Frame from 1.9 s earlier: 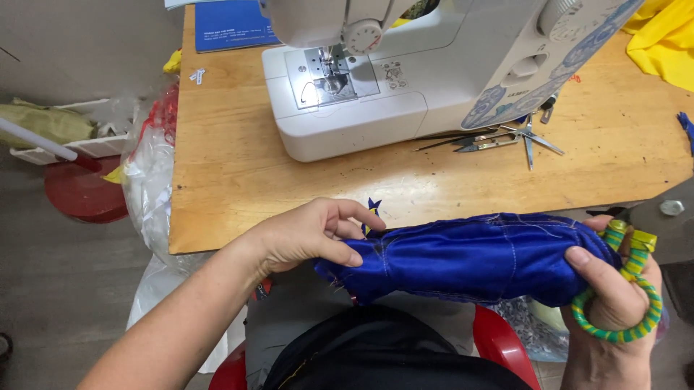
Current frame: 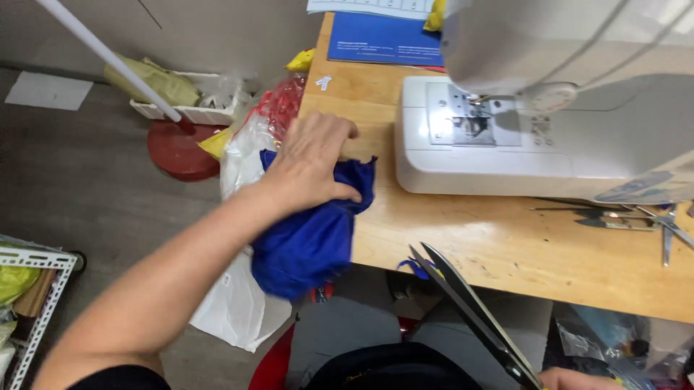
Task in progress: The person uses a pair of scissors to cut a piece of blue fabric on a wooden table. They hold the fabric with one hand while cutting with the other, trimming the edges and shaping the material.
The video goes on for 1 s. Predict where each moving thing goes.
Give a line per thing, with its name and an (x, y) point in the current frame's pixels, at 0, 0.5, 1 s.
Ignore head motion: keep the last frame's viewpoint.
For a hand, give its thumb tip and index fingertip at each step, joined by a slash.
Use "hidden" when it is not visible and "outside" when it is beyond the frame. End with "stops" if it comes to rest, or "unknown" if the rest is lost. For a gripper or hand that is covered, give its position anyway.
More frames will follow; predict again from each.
blue satin fabric piece: (309, 227) (315, 205) (312, 203)
left hand: (353, 202)/(355, 135) (345, 256)/(336, 240) (317, 245)/(326, 252)

